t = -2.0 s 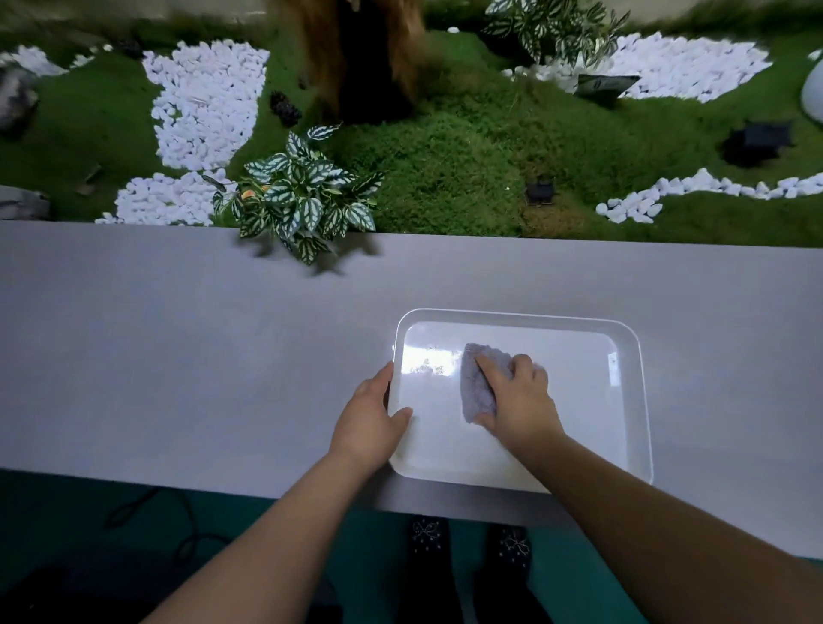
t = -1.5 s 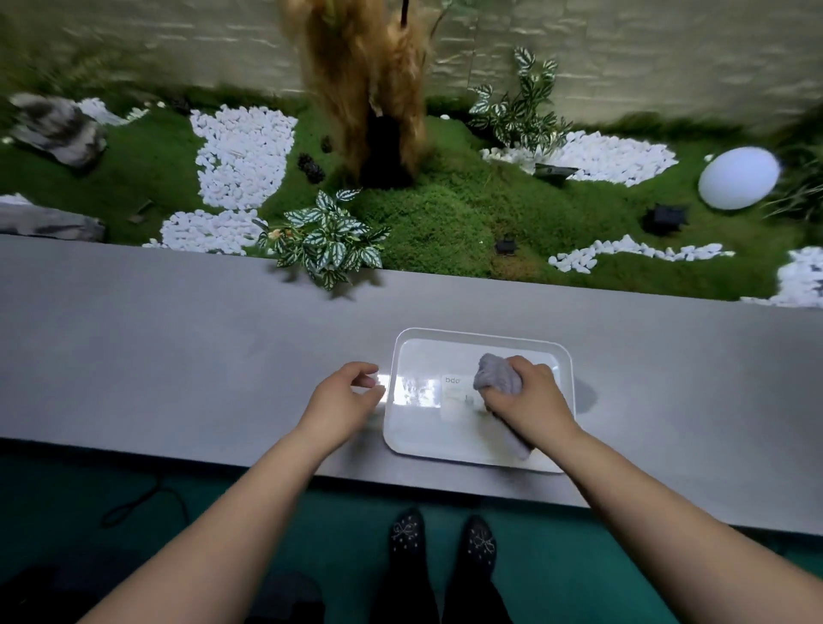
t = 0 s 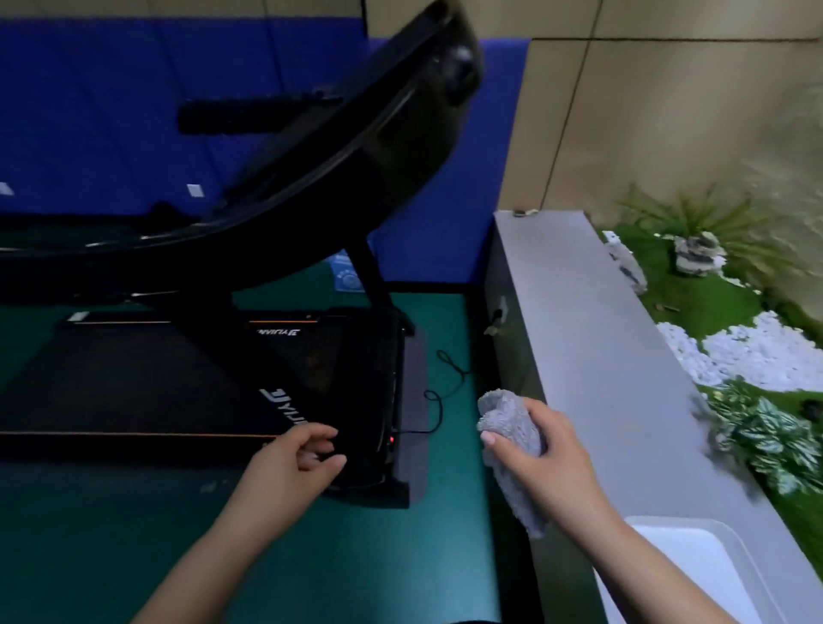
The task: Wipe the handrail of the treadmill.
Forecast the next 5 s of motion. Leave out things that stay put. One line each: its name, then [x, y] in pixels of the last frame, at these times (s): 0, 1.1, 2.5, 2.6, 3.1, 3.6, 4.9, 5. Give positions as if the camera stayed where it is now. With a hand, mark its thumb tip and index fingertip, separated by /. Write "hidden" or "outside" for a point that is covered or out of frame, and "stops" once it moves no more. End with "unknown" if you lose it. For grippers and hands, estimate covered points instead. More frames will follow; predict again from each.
gray cloth: [511, 444] [131, 217] [71, 236] [47, 237] [1, 237] outside [56, 266] [69, 269]
left hand: [343, 460]/[340, 434] [36, 277]/[21, 241] [37, 246]/[55, 220] outside outside outside outside outside
right hand: [482, 439]/[493, 406] [142, 240]/[119, 192] [55, 242]/[82, 234] [31, 246]/[62, 237] outside/[20, 236] outside [52, 276]/[64, 256] [61, 277]/[83, 262]

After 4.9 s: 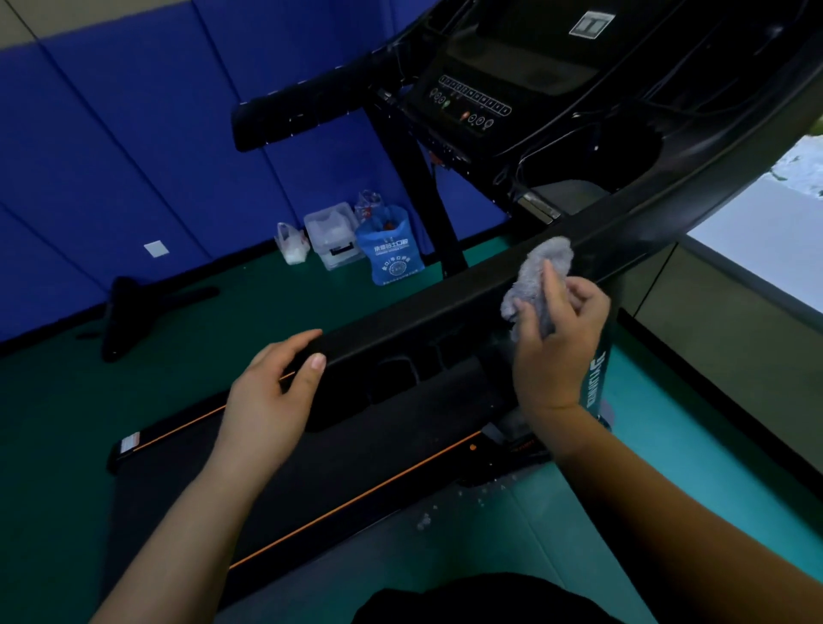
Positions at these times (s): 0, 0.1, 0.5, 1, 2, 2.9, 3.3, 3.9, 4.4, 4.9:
gray cloth: [538, 280] [553, 277] [516, 322] [409, 379] [343, 384] [332, 373] [352, 403] [482, 341] [528, 318] [560, 300]
left hand: [317, 354]/[322, 326] [315, 354]/[323, 327] [320, 353]/[325, 335] [321, 365]/[326, 335] [309, 365]/[331, 336] [284, 344]/[316, 343] [369, 346]/[389, 299] [370, 345]/[396, 296] [431, 317]/[435, 279] [429, 313]/[436, 280]
right hand: [521, 300]/[554, 260] [534, 294]/[574, 258] [512, 303]/[525, 300] [419, 367]/[423, 373] [325, 398]/[356, 374] [323, 394]/[336, 361] [326, 410]/[371, 387] [484, 339]/[502, 329] [535, 314]/[548, 311] [554, 297]/[557, 301]

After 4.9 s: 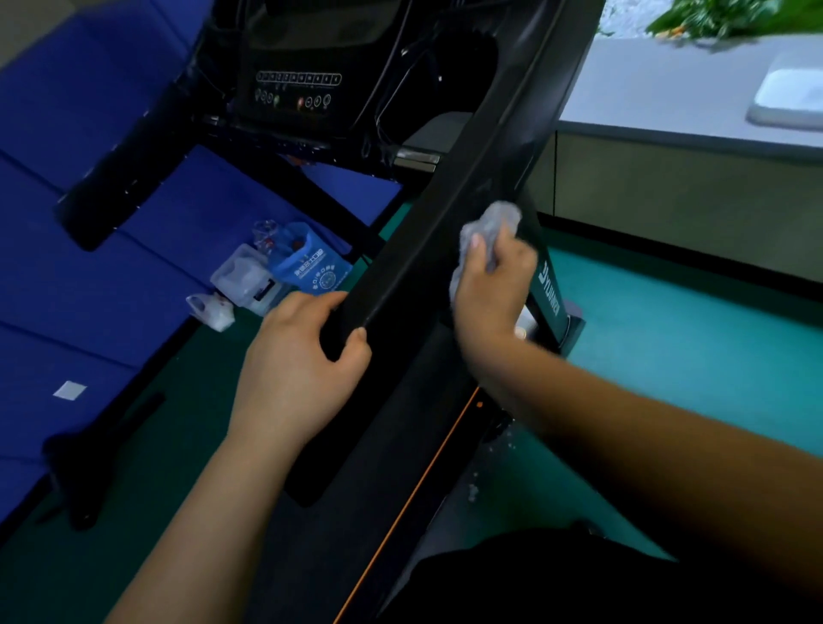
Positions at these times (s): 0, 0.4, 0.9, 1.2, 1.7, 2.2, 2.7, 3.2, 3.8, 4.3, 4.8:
gray cloth: [481, 239] [483, 226] [460, 218] [528, 126] [464, 317] [398, 416] [321, 540] [477, 295] [506, 80] [512, 60] outside
left hand: [361, 323]/[351, 285] [361, 324]/[349, 286] [360, 325]/[344, 283] [361, 324]/[346, 283] [360, 323]/[350, 283] [357, 321]/[358, 293] [355, 327]/[359, 310] [358, 289]/[340, 246] [475, 171]/[427, 158] [512, 124]/[455, 121] [531, 83]/[476, 81]
right hand: [474, 239]/[479, 242] [475, 232]/[487, 222] [450, 241]/[470, 197] [527, 124]/[531, 127] [466, 281]/[456, 289] [403, 381]/[388, 386] [328, 498]/[311, 509] [478, 306]/[467, 299] [527, 81]/[506, 78] [527, 55]/[511, 63] outside

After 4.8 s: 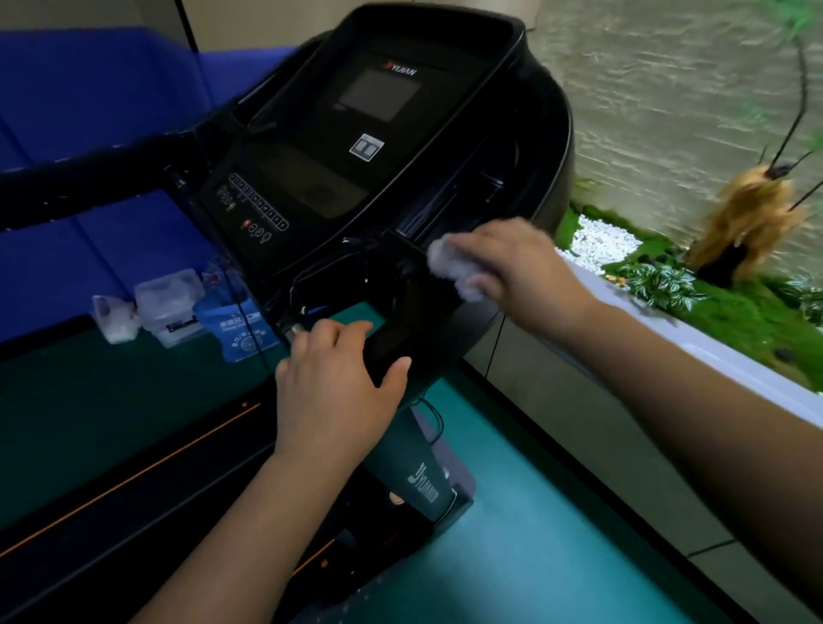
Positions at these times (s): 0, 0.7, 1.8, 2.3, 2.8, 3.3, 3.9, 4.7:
gray cloth: [455, 264] [529, 106] [501, 218] [423, 290] [344, 241] [433, 287] [412, 219] [449, 251]
left hand: [404, 357]/[365, 321] [419, 345]/[379, 329] [412, 347]/[373, 328] [412, 346]/[373, 327] [412, 344]/[373, 325] [411, 343]/[374, 326] [416, 342]/[378, 323] [420, 344]/[380, 324]
right hand: [457, 269]/[450, 247] [548, 101]/[533, 91] [512, 215]/[499, 208] [435, 285]/[419, 285] [357, 235]/[349, 227] [452, 287]/[431, 287] [424, 217]/[417, 213] [464, 247]/[453, 260]

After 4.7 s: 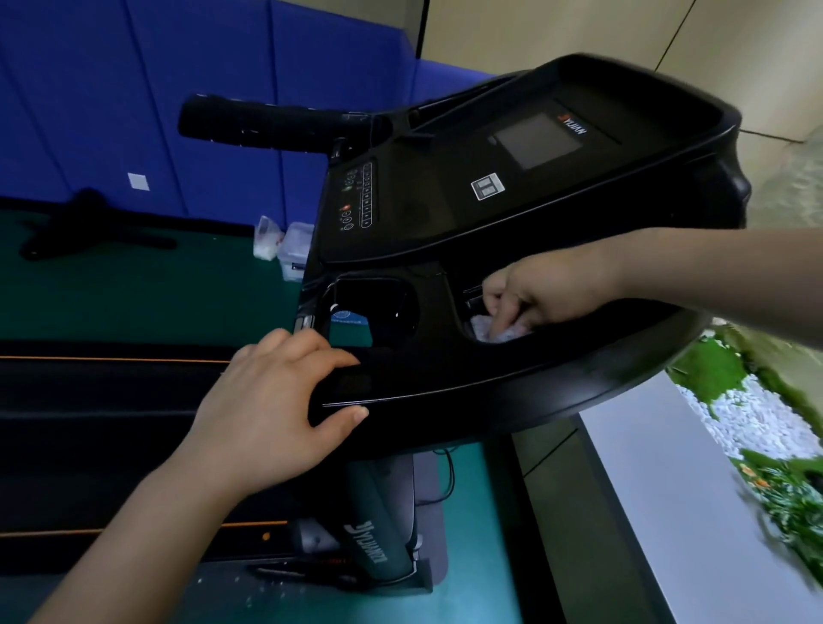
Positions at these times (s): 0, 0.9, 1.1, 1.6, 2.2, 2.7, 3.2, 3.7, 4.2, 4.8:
gray cloth: [496, 329] [491, 316] [501, 299] [529, 284] [595, 244] [585, 287] [586, 289] [630, 217] [644, 208] [578, 272]
left hand: [366, 409]/[357, 361] [364, 407]/[355, 365] [362, 406]/[353, 364] [360, 405]/[356, 360] [429, 370]/[412, 340] [425, 368]/[408, 343] stops
right hand: [515, 335]/[496, 341] [492, 320]/[500, 321] [507, 305]/[518, 306] [526, 289]/[514, 288] [600, 253]/[597, 251] [626, 285]/[585, 289] [629, 289]/[594, 293] [651, 219]/[626, 217] [657, 210]/[654, 197] [574, 273]/[553, 267]

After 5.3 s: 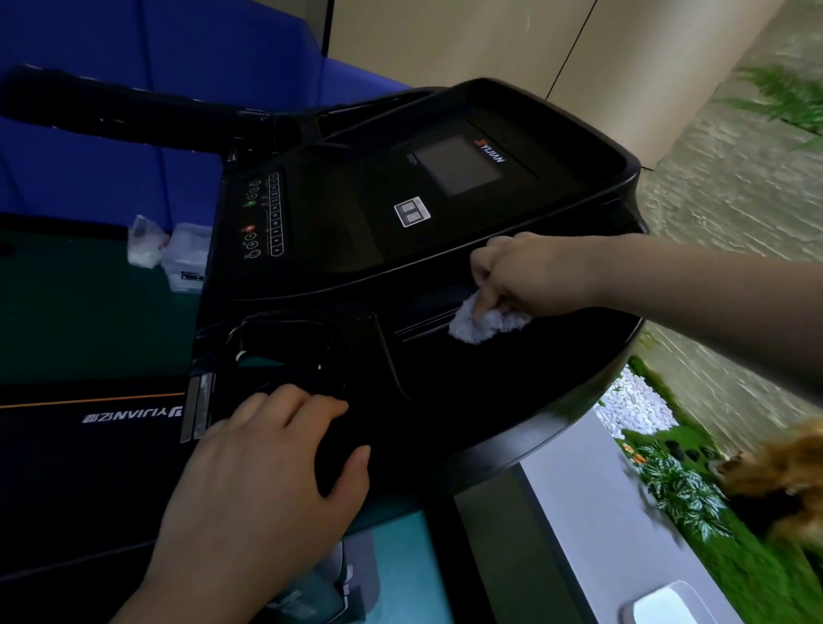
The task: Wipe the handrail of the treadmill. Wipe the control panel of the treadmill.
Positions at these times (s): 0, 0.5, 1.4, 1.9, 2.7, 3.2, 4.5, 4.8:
gray cloth: [484, 320] [431, 357] [528, 343] [522, 347] [464, 378] [380, 405] hidden outside
left hand: [362, 452]/[338, 419] [363, 450]/[339, 418] [363, 452]/[338, 419] [361, 450]/[337, 419] [362, 453]/[341, 420] [257, 450]/[252, 409] unknown
right hand: [503, 319]/[473, 327] [440, 363]/[408, 351] [550, 336]/[521, 357] [545, 340]/[525, 356] [483, 374]/[461, 394] [397, 402]/[367, 414] unknown

